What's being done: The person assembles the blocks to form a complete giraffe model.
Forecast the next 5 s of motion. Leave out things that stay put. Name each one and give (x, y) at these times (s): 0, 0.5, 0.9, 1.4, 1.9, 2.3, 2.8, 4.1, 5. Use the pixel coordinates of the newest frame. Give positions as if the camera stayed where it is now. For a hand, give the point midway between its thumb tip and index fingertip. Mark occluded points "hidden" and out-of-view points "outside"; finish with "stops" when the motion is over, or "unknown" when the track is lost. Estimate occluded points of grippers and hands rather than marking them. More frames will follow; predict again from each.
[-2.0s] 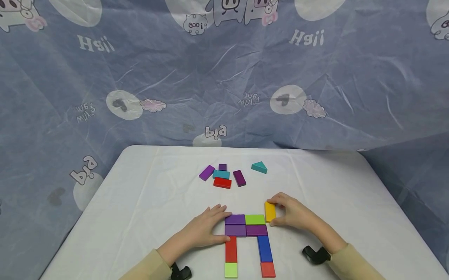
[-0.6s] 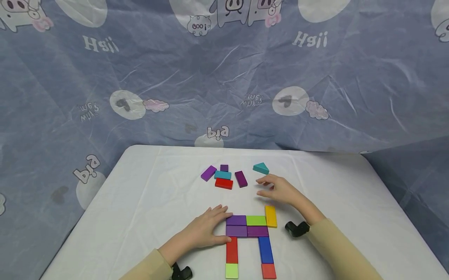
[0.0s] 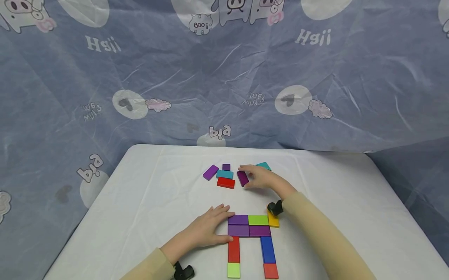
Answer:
dark purple rectangular block: (243, 178) (247, 181) (263, 183) (270, 189) (270, 194) stops
red rectangular block: (226, 183) (226, 183) (226, 183) (226, 183) (226, 183) (226, 183) (226, 183) (225, 183) (258, 166)
right hand: (246, 178) (249, 182) (264, 184) (272, 189) (273, 193) (274, 195) (274, 195) (233, 185) (267, 170)

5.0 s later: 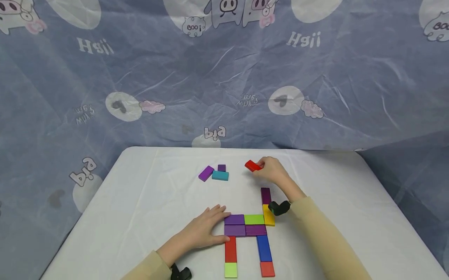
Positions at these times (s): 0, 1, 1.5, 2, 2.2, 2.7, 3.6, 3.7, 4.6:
red rectangular block: (253, 166) (275, 176) (265, 179) stops
right hand: (262, 170) (280, 174) (270, 177) (267, 178) (267, 177) (269, 178) (256, 171) (247, 172) (227, 180)

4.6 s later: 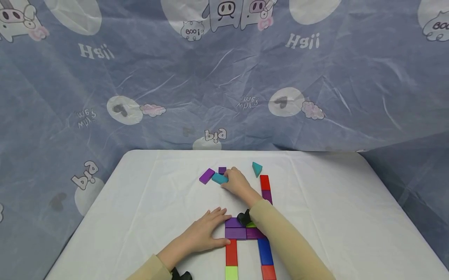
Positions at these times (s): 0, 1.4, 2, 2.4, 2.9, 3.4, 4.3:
light blue rectangular block: (220, 179) (275, 167) (268, 167) (264, 167) stops
right hand: (228, 182) (281, 169) (273, 168) (270, 168) (270, 169) (270, 170) (229, 173)

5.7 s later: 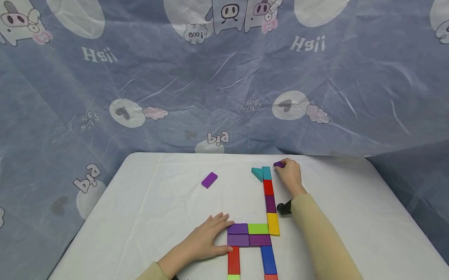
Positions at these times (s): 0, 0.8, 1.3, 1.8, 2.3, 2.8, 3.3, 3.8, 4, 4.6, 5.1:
small purple square block: (279, 164) (278, 166) (268, 163) (265, 163) stops
teal triangular block: (258, 173) (258, 173) (258, 173) (258, 173) (258, 173) (257, 173) (254, 174) (260, 165) (271, 161) (278, 171) (279, 171)
right hand: (284, 164) (282, 168) (274, 166) (272, 167) (272, 167) (267, 165) (260, 175) (266, 166) (277, 162) (284, 171) (285, 171)

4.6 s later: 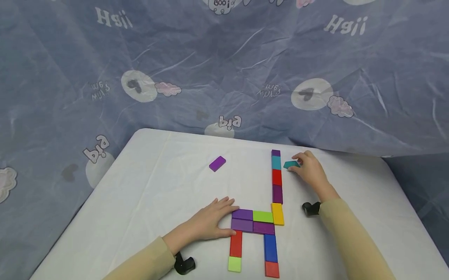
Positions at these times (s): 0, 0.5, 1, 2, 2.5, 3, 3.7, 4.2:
teal triangular block: (291, 164) (292, 163) (292, 160) (293, 154) stops
right hand: (296, 164) (297, 164) (302, 156) (301, 153) stops

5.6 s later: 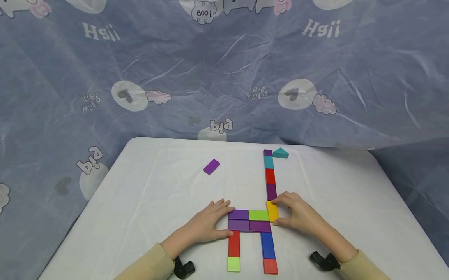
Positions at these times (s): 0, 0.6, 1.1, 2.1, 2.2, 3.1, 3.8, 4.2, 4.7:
violet rectangular block: (211, 166) (211, 166) (211, 166) (211, 166) (211, 166) (211, 166) (213, 165) (214, 168) (213, 207)

